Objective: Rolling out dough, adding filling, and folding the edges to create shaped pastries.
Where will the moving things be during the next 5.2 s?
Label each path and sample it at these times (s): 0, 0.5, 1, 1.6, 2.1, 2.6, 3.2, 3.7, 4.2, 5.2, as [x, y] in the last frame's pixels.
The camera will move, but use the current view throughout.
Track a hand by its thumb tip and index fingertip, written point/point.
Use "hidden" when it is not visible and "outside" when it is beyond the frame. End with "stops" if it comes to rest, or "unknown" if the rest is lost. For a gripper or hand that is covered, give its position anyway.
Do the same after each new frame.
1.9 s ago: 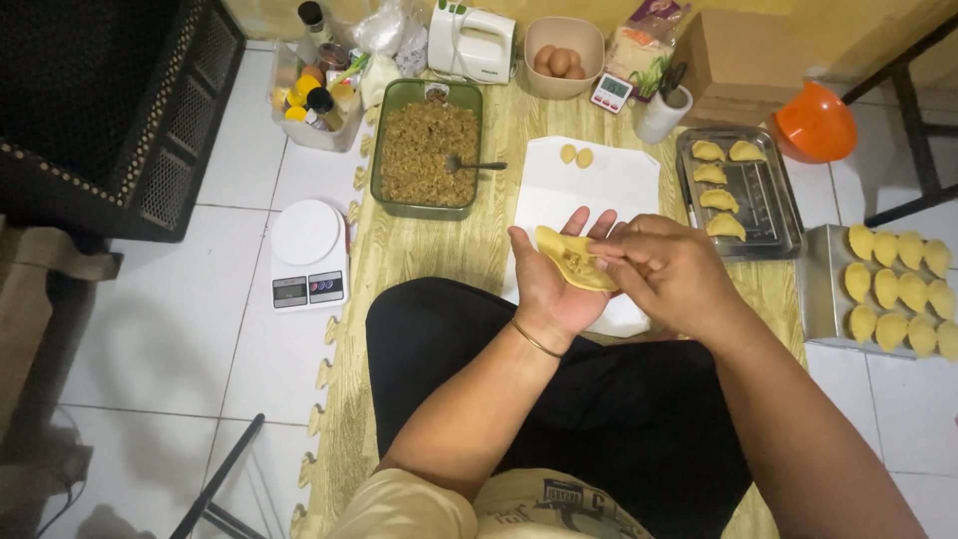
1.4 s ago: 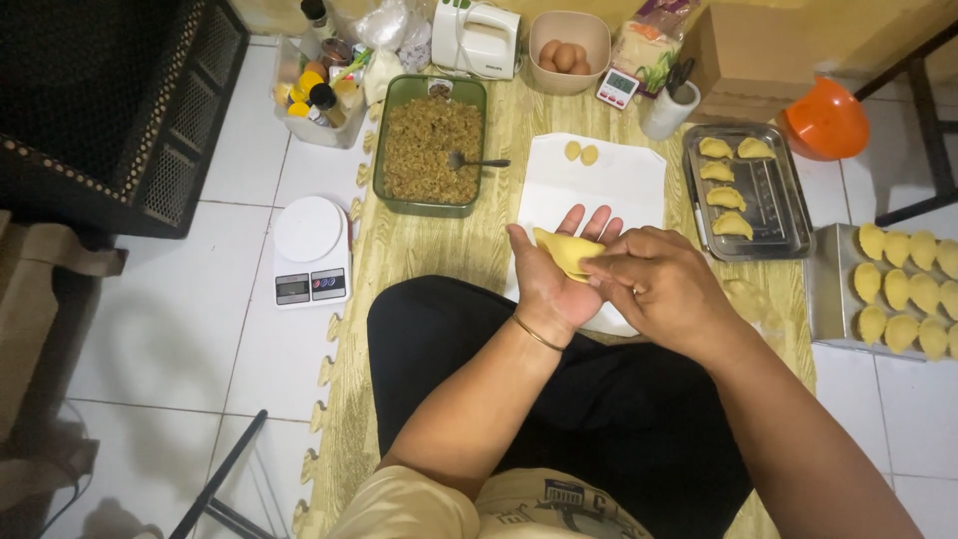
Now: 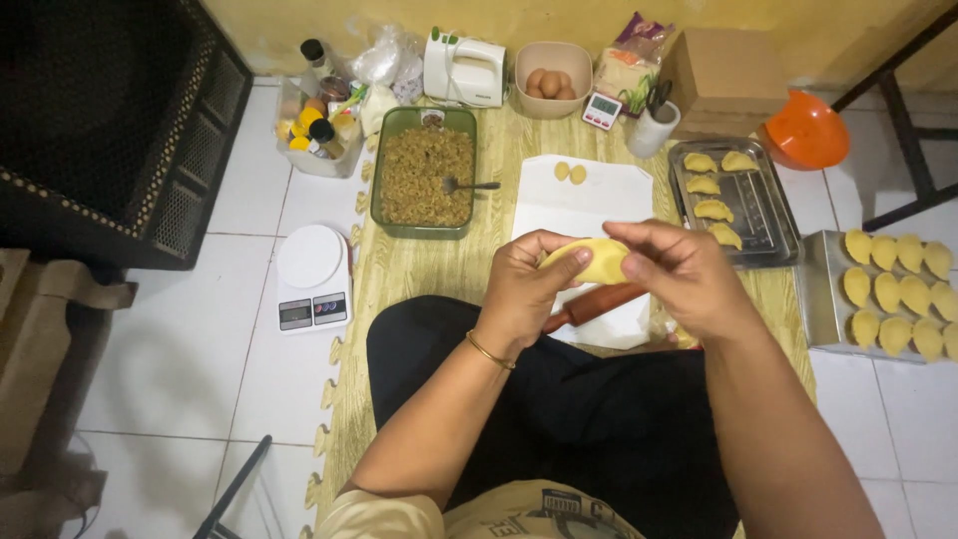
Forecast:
yellow filled pastry dough: [590, 260] [593, 271] [596, 266] [611, 273] [616, 275] [621, 272] [619, 265] [622, 268] [627, 276] [628, 279]
left hand: [590, 252]/[583, 243] [599, 261]/[597, 248] [596, 257]/[594, 248] [609, 268]/[605, 257] [607, 265]/[606, 257] [612, 263]/[612, 255] [617, 277]/[602, 245] [616, 278]/[603, 246] [615, 291]/[603, 261] [597, 264]/[602, 257]
right hand: [624, 259]/[609, 232] [612, 261]/[608, 251] [621, 263]/[614, 262] [666, 266]/[644, 234] [645, 262]/[636, 243] [637, 272]/[636, 237] [623, 283]/[632, 246] [626, 300]/[639, 247] [632, 293]/[637, 255] [634, 285]/[641, 259]

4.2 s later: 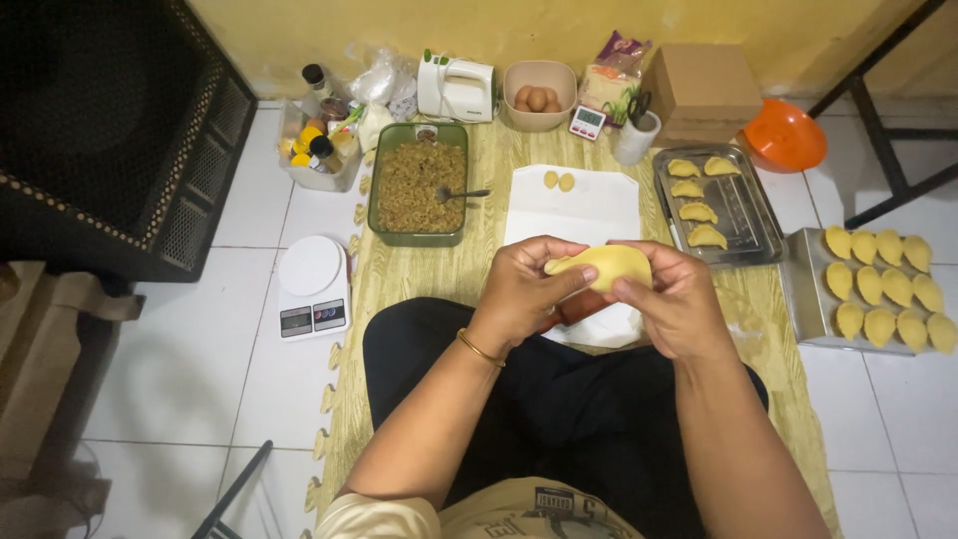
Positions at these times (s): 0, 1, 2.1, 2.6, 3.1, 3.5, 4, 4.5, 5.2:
yellow filled pastry dough: [605, 266] [605, 269] [607, 273] [607, 274] [611, 273] [610, 267] [581, 240] [572, 230] [584, 262]
left hand: [593, 280]/[582, 253] [573, 253]/[579, 247] [583, 258]/[589, 252] [592, 255]/[596, 247] [604, 255]/[607, 247] [608, 253]/[611, 246] [540, 218]/[576, 244] [577, 250]/[564, 218] [583, 262]/[580, 255]
right hand: [611, 283]/[615, 248] [613, 275]/[619, 251] [609, 282]/[616, 246] [599, 284]/[608, 232] [597, 284]/[613, 223] [595, 285]/[606, 218] [588, 255]/[595, 238] [603, 256]/[595, 231] [601, 248]/[593, 237]

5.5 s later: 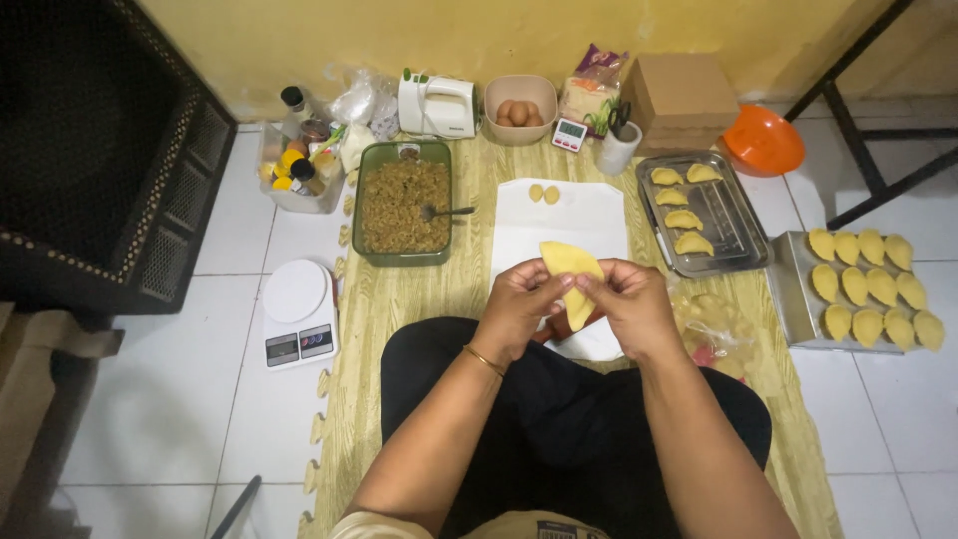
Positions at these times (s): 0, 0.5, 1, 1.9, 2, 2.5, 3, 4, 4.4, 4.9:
yellow filled pastry dough: [575, 279] [568, 261] [570, 259] [567, 266] [568, 269] [577, 257] [577, 268] [566, 273] [565, 284] [567, 289]
left hand: [575, 281]/[569, 272] [557, 259]/[555, 260] [548, 259]/[548, 255] [562, 271]/[554, 252] [569, 276]/[561, 256] [561, 265]/[555, 255] [571, 280]/[567, 268] [572, 269]/[566, 263] [572, 263]/[570, 251] [572, 282]/[571, 265]
right hand: [580, 277]/[580, 272] [567, 294]/[579, 251] [569, 277]/[577, 259] [574, 264]/[575, 260] [572, 265]/[575, 262] [593, 295]/[595, 271] [589, 274]/[584, 262] [575, 292]/[583, 258] [569, 299]/[570, 270] [586, 296]/[589, 271]

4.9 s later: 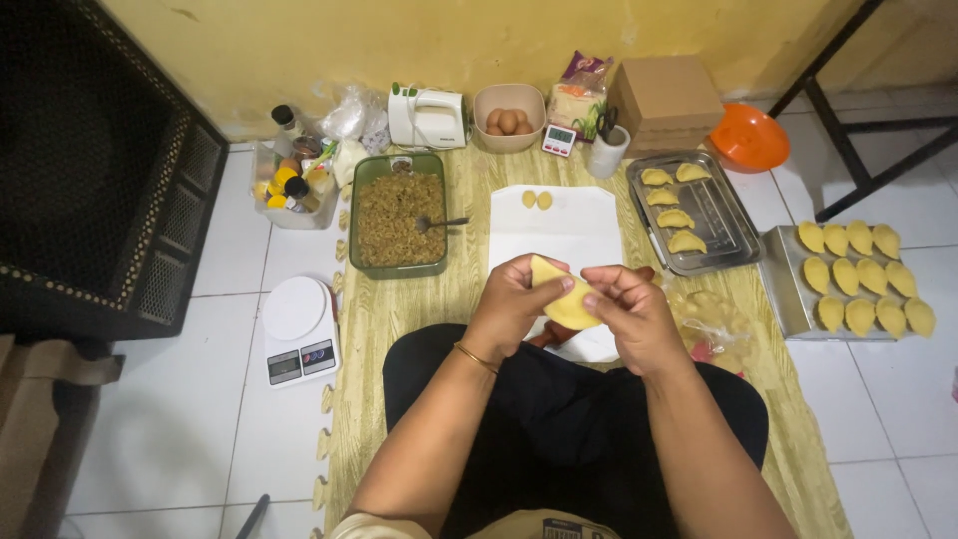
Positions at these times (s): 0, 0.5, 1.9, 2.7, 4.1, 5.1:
yellow filled pastry dough: [566, 293] [581, 285] [591, 297] [586, 298] [578, 279] [578, 293]
left hand: [570, 286]/[569, 270] [557, 275]/[561, 265] [591, 304]/[589, 279] [592, 301]/[587, 284] [576, 283]/[570, 269] [587, 290]/[579, 273]
right hand: [585, 299]/[587, 274] [605, 283]/[600, 266] [605, 275]/[600, 270] [589, 261]/[584, 260] [587, 242]/[571, 239] [567, 246]/[560, 249]

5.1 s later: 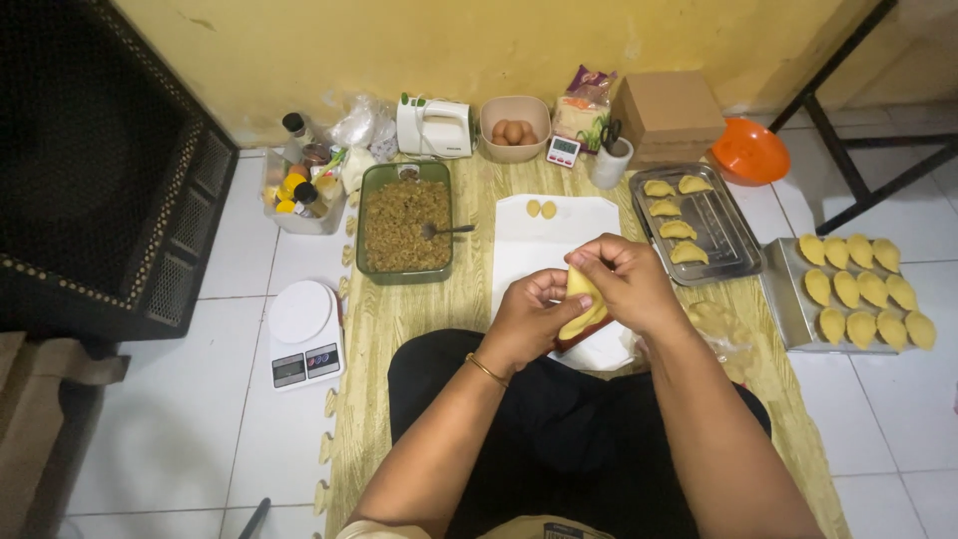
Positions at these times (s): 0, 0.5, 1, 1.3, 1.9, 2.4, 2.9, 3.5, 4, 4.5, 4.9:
yellow filled pastry dough: [584, 301] [569, 271] [571, 279] [570, 279] [566, 275] [565, 273] [564, 269] [567, 270] [563, 273] [573, 282] [582, 289]
left hand: [593, 298]/[585, 282] [569, 274]/[564, 265] [578, 281]/[569, 270] [581, 287]/[570, 268] [584, 294]/[570, 268] [582, 289]/[567, 267] [584, 283]/[568, 261] [582, 283]/[566, 263] [583, 289]/[566, 268] [583, 293]/[567, 263] [587, 291]/[578, 278]
right hand: [574, 254]/[567, 258] [597, 254]/[581, 246] [600, 244]/[577, 252] [587, 260]/[579, 262] [592, 259]/[581, 263] [602, 265]/[589, 266] [608, 270]/[597, 272] [652, 264]/[667, 253] [589, 284]/[584, 284] [602, 275]/[595, 277] [603, 272]/[593, 273]

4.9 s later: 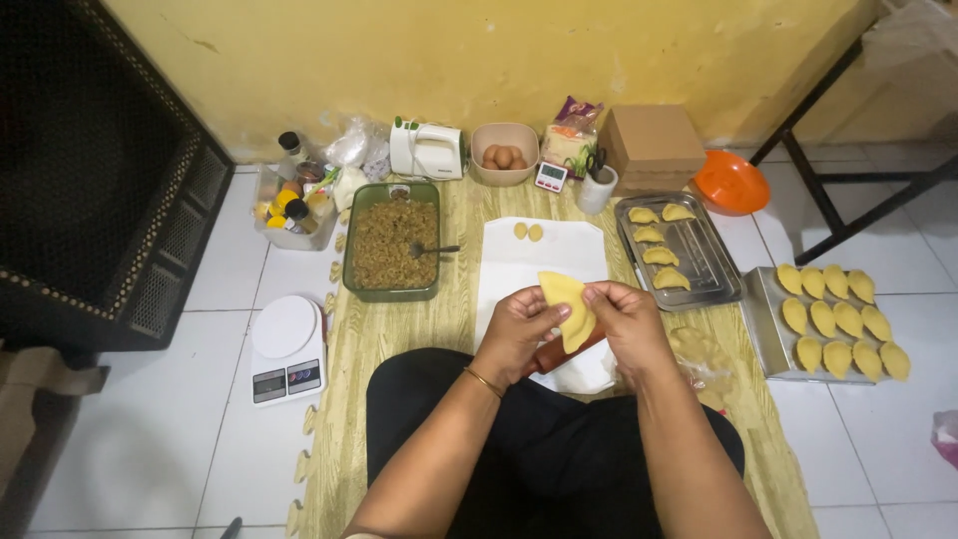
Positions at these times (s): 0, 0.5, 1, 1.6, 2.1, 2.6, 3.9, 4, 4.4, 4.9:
yellow filled pastry dough: [569, 307] [572, 314] [572, 324] [573, 338] [573, 335] [571, 336] [563, 318] [563, 317] [559, 307] [551, 301]
left hand: [573, 308]/[565, 296] [576, 314]/[568, 296] [573, 325]/[569, 307] [575, 337]/[573, 322] [575, 334]/[573, 319] [575, 331]/[572, 316] [564, 317]/[559, 301] [564, 315]/[559, 300] [557, 304]/[552, 291] [559, 308]/[542, 289]
right hand: [589, 291]/[580, 291] [578, 292]/[572, 296] [575, 290]/[568, 292] [574, 287]/[570, 294] [583, 281]/[572, 287] [580, 287]/[572, 299] [579, 295]/[576, 310] [578, 293]/[577, 309] [583, 291]/[578, 301] [568, 296]/[563, 299]

